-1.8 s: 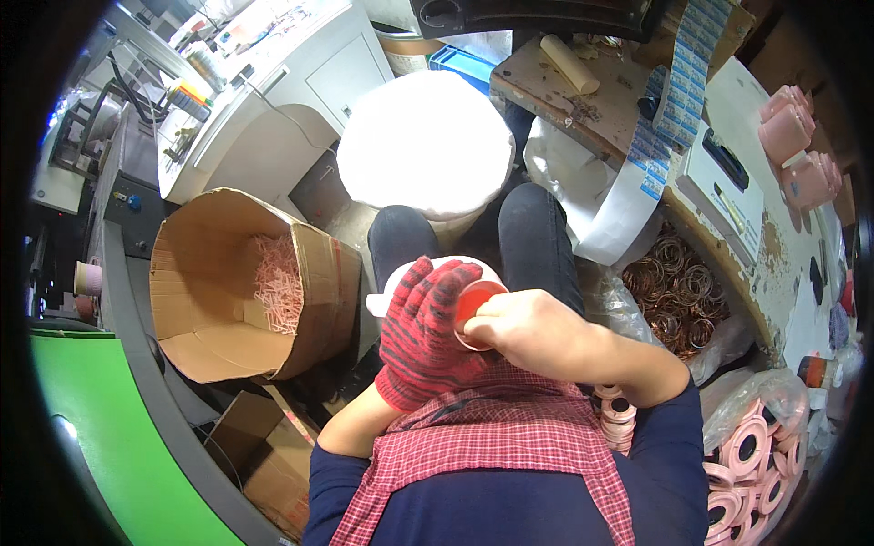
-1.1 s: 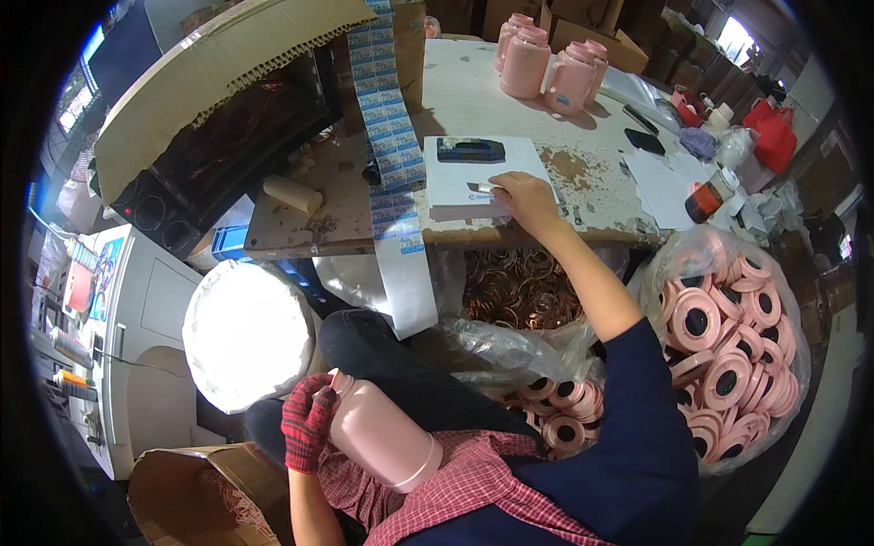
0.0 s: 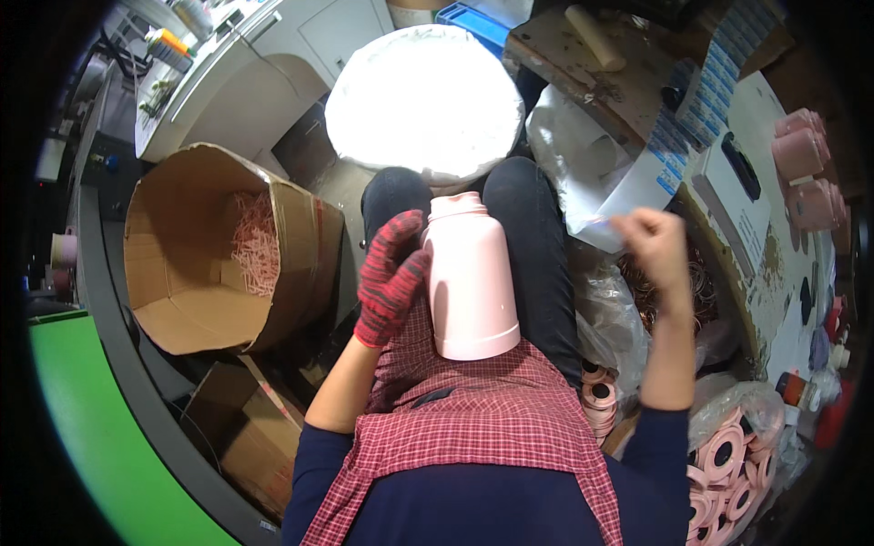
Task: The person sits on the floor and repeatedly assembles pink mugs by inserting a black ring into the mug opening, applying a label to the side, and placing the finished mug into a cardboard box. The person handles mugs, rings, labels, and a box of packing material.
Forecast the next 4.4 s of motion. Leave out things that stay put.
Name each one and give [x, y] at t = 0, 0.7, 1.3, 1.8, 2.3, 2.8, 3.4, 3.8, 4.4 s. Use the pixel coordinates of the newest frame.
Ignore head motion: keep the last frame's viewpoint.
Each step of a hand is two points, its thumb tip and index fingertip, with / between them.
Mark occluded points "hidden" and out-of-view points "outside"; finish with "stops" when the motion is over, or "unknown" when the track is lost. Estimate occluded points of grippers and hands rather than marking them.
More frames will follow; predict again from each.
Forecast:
small craft knife: hidden hidden hidden [513, 234] [734, 188] [742, 215] stops
clear logo sticker: [601, 221] [474, 261] [478, 259] [470, 257] [467, 252] hidden hidden hidden hidden
blue barcode label: hidden hidden hidden hidden hidden [665, 176] [636, 213] [494, 306] [478, 304]
left hand: [423, 257]/[412, 217] [441, 262]/[432, 225] [453, 253]/[433, 216] [449, 258]/[432, 210] [467, 211]/[472, 186] [460, 222]/[474, 205] [437, 240]/[440, 208] [450, 296]/[439, 249] [413, 263]/[409, 227]
right hand: [614, 217]/[627, 242] [493, 252]/[509, 266] [496, 253]/[511, 267] [491, 245]/[519, 244] [716, 182]/[729, 181] [661, 181]/[673, 169] [635, 220]/[638, 221] [503, 296]/[504, 289] [555, 274]/[572, 265]

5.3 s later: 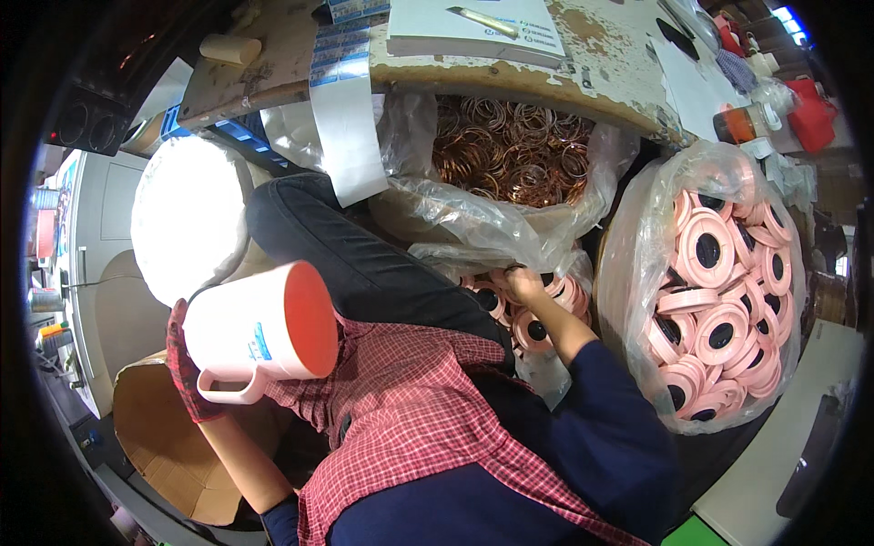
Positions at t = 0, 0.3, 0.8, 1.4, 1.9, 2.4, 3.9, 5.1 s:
pink plastic jug with handle: [259, 328] [304, 306] [274, 310] [251, 317] [196, 347] [185, 313] [263, 327] [275, 323]
blue barcode label: [259, 341] [307, 303] [291, 296] [254, 306] [228, 322] [177, 313] hidden hidden
pink base cap with black center: [516, 287] [450, 243] [289, 277] [247, 271] [226, 271] [214, 275] hidden hidden
shiny metallic ring: hidden hidden hidden hidden hidden hidden [138, 81] [269, 317]
left hand: [181, 328]/[184, 303] [217, 332]/[225, 302] [211, 364]/[210, 341] [243, 349]/[226, 336] [198, 412]/[178, 407] [188, 334]/[178, 315] [268, 323]/[248, 309] [302, 350]/[241, 311]
right hand: [500, 283]/[497, 272] [469, 265]/[473, 243] [330, 332]/[310, 298] [278, 336]/[240, 254] [225, 303]/[196, 233] [193, 360]/[138, 304] [151, 68]/[153, 69] [300, 342]/[248, 277]

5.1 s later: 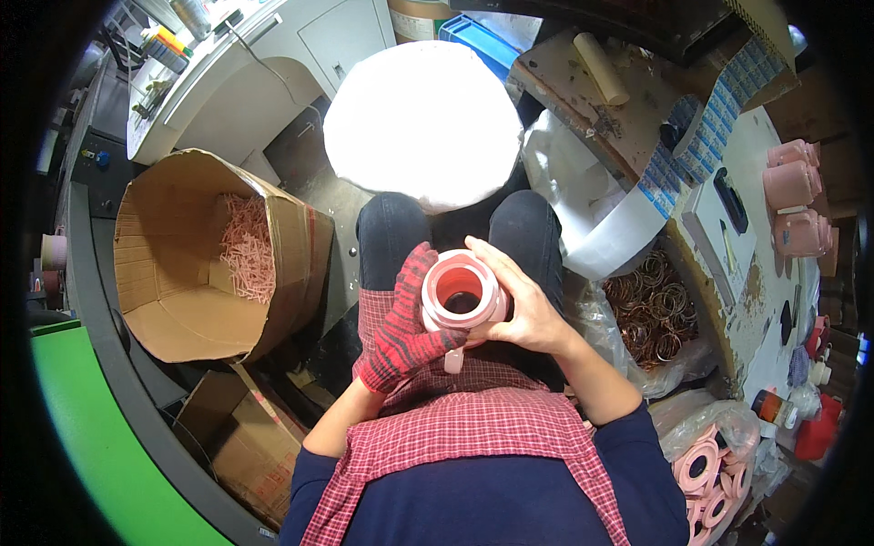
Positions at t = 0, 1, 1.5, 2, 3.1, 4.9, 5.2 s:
pink plastic jug with handle: [462, 300] [459, 340] [430, 304] [418, 268] [735, 314] [796, 267] [796, 267]
blue barcode label: hidden hidden [467, 351] [452, 297] [687, 320] hidden hidden
pink base cap with black center: hidden hidden [507, 324] [492, 274] hidden hidden hidden
shiny metallic ring: [460, 291] [454, 370] [372, 287] [347, 268] [776, 326] hidden hidden
strip of blue labels: [665, 177] [665, 177] [665, 177] [665, 177] [665, 177] [625, 215] [619, 224]
small black weight: [677, 126] [677, 126] [677, 126] [677, 126] [677, 126] [656, 116] [671, 131]
left hand: [464, 339]/[427, 256] [442, 327]/[452, 317] [365, 327]/[346, 286] [336, 290]/[303, 242] [516, 213]/[539, 168] [565, 341]/[584, 326] [541, 321]/[562, 285]
right hand: [472, 334]/[474, 247] [486, 350]/[490, 311] [497, 305]/[493, 254] [491, 314]/[502, 239] [710, 350]/[757, 333] [649, 127]/[661, 108] [645, 230]/[643, 224]

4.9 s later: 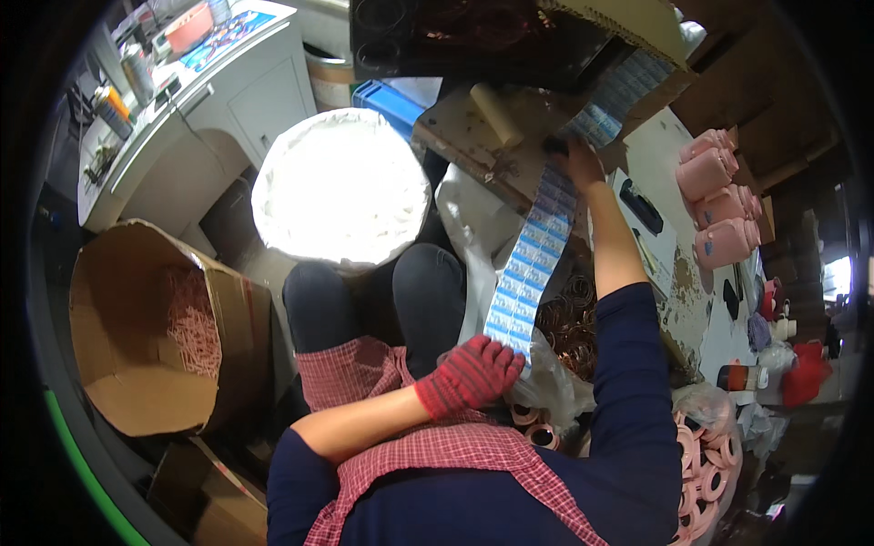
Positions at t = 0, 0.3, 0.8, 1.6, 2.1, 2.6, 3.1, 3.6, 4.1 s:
pink plastic jug with handle: hidden hidden outside outside outside [376, 389] [329, 437] [289, 443] [129, 388]
strip of blue labels: [538, 246] [527, 255] hidden hidden [532, 222] [531, 231] stops
thin pink plastic scrap: hidden hidden hidden hidden hidden [376, 289] [255, 398] hidden hidden
left hand: [498, 372]/[514, 355] [471, 358]/[483, 321] [361, 362]/[333, 332] outside [251, 502]/[238, 494] [305, 432]/[307, 424] [291, 424]/[292, 415] [234, 433]/[229, 407] [144, 388]/[115, 364]
right hand: [554, 158]/[564, 138] [557, 255]/[555, 250] [535, 237]/[540, 229] [508, 243]/[505, 230] [476, 261]/[478, 251] [398, 356]/[377, 284] [334, 452]/[277, 386] [292, 434]/[253, 374] [400, 165]/[391, 162]

